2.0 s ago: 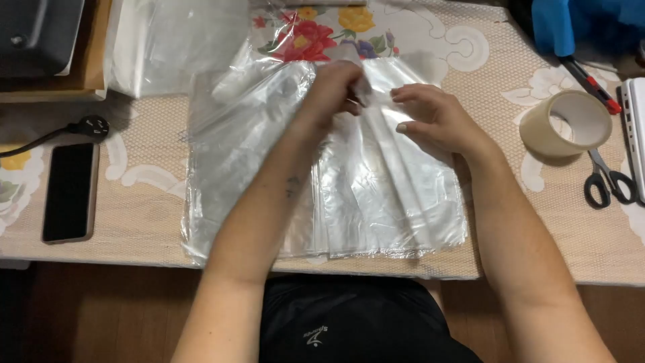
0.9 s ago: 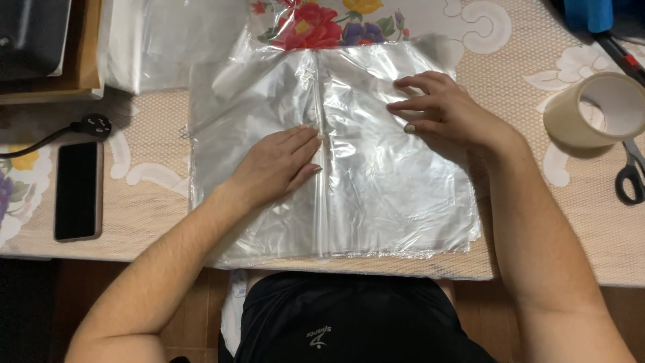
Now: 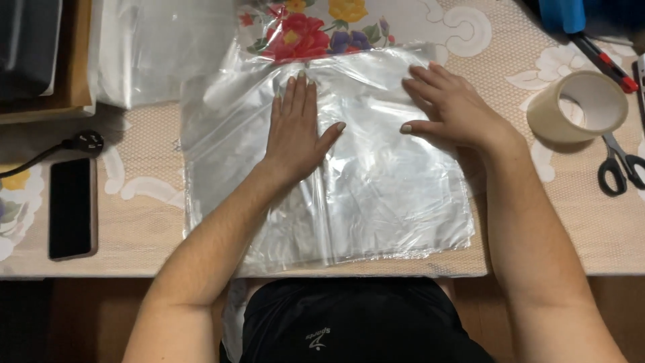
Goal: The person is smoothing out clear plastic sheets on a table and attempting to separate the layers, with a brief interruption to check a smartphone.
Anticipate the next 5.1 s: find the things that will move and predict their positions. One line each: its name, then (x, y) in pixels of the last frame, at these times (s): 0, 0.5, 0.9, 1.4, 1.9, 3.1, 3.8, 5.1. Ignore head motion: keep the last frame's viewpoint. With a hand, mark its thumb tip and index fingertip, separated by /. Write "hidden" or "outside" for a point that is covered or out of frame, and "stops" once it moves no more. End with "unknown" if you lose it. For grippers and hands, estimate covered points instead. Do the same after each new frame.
left hand: (342, 122)/(312, 82) (319, 67)/(328, 24) (329, 87)/(322, 57) (335, 85)/(325, 56) (333, 86)/(327, 55) (225, 88)/(188, 65) (219, 124)/(207, 108) (250, 111)/(234, 78)
right hand: (404, 131)/(402, 79) (366, 20)/outside (329, 90)/(331, 71) (423, 70)/(441, 46) (313, 68)/(303, 52) (379, 69)/(429, 39) (268, 110)/(271, 62) (269, 109)/(244, 77)

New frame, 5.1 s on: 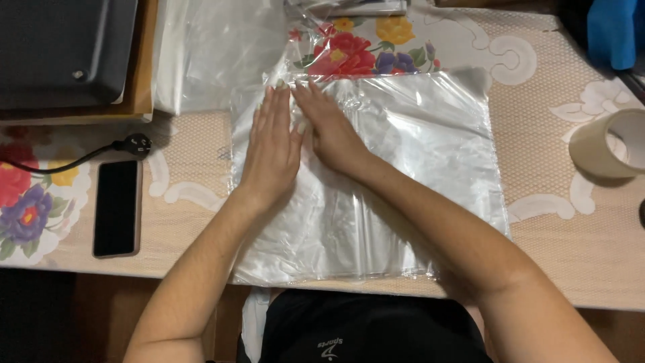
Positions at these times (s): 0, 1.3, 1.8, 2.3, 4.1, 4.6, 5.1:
clear plastic sheet: hidden hidden hidden hidden outside (367, 174) (358, 176)
left hand: (302, 126)/(288, 92) (310, 111)/(276, 85) (267, 109)/(226, 87) (266, 67)/(247, 63) outside/(358, 9) (318, 246)/(328, 232) (275, 261)/(276, 261)
right hand: (313, 122)/(293, 90) (410, 104)/(454, 76) (428, 95)/(480, 74) (482, 109)/(523, 58) (397, 85)/outside (475, 236)/(465, 233) (474, 248)/(471, 249)

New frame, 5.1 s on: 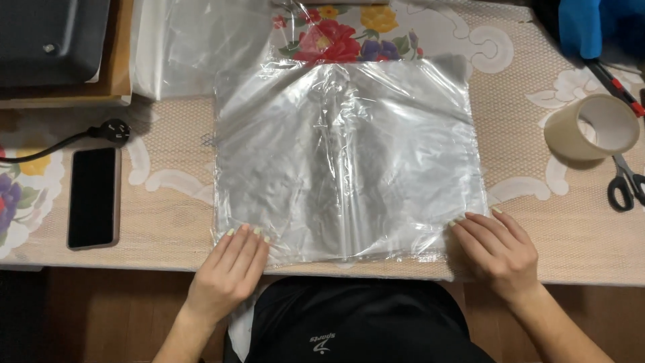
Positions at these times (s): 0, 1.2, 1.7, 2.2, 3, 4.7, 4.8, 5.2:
clear plastic sheet: hidden hidden hidden hidden hidden hidden outside (468, 12)
left hand: (262, 245)/(264, 245) (139, 176)/(161, 158) (335, 68)/(331, 26) (333, 89)/(324, 61) (272, 45)/(219, 19) unknown
right hand: (458, 226)/(455, 227) (577, 167)/(550, 161) (366, 53)/(365, 28) (345, 89)/(336, 60) (450, 31)/(479, 8) unknown

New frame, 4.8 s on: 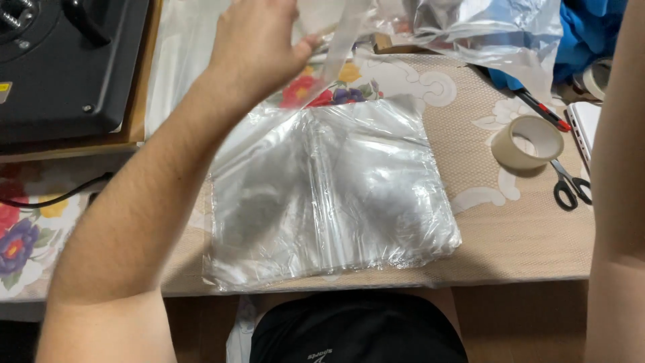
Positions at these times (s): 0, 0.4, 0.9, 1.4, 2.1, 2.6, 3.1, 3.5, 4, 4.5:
clear plastic sheet: (453, 35) (412, 65) (353, 107) (326, 188) (324, 188) (324, 182) stops

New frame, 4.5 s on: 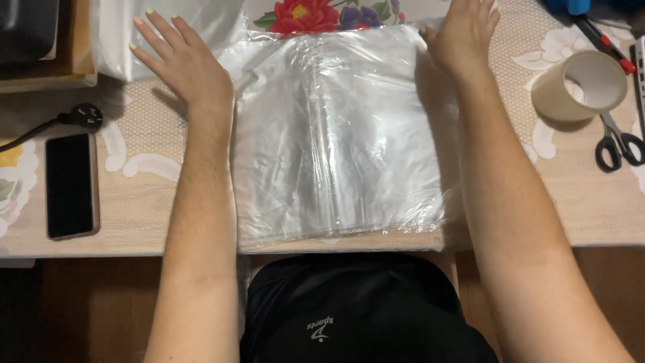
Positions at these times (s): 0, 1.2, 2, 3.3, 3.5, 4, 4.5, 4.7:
pile of clear plastic bags: (166, 32) outside outside (172, 9) stops
left hand: (206, 64)/(172, 17) outside outside (392, 197)/(393, 197) (390, 187)/(385, 190) (384, 178)/(377, 188) (355, 177)/(352, 176) (101, 153)/(63, 153)
right hand: (420, 27)/outside (497, 92)/(492, 86) (495, 94)/(492, 89) (448, 181)/(425, 142) (446, 152)/(438, 150) (438, 133)/(433, 143) (439, 138)/(433, 144) (439, 140)/(436, 149)

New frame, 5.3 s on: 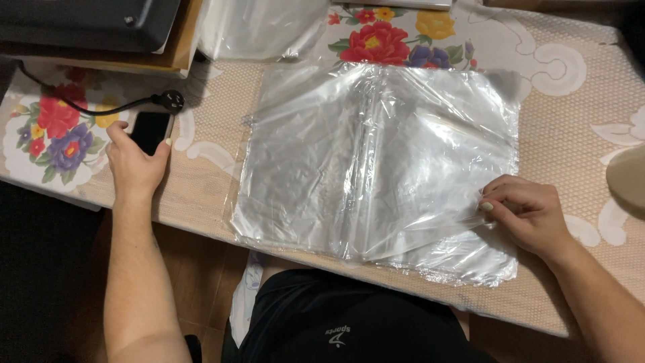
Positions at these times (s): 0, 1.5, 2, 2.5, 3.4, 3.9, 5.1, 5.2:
smartphone in a pinkish case: (143, 153) (146, 152) (146, 156) (387, 177) (485, 203) (480, 205) (412, 220) (408, 223)
left hand: (164, 143)/(127, 128) (168, 174)/(95, 156) (161, 177)/(100, 151) (387, 230)/(334, 187) (394, 261)/(391, 223) (395, 260)/(392, 224) (386, 172)/(402, 151) (387, 171)/(394, 160)
right hand: (483, 203)/(483, 217) (484, 207)/(481, 211) (519, 212)/(496, 208) (370, 236)/(383, 168) (451, 236)/(489, 194) (459, 244)/(486, 201) (410, 293)/(426, 202) (402, 288)/(419, 208)

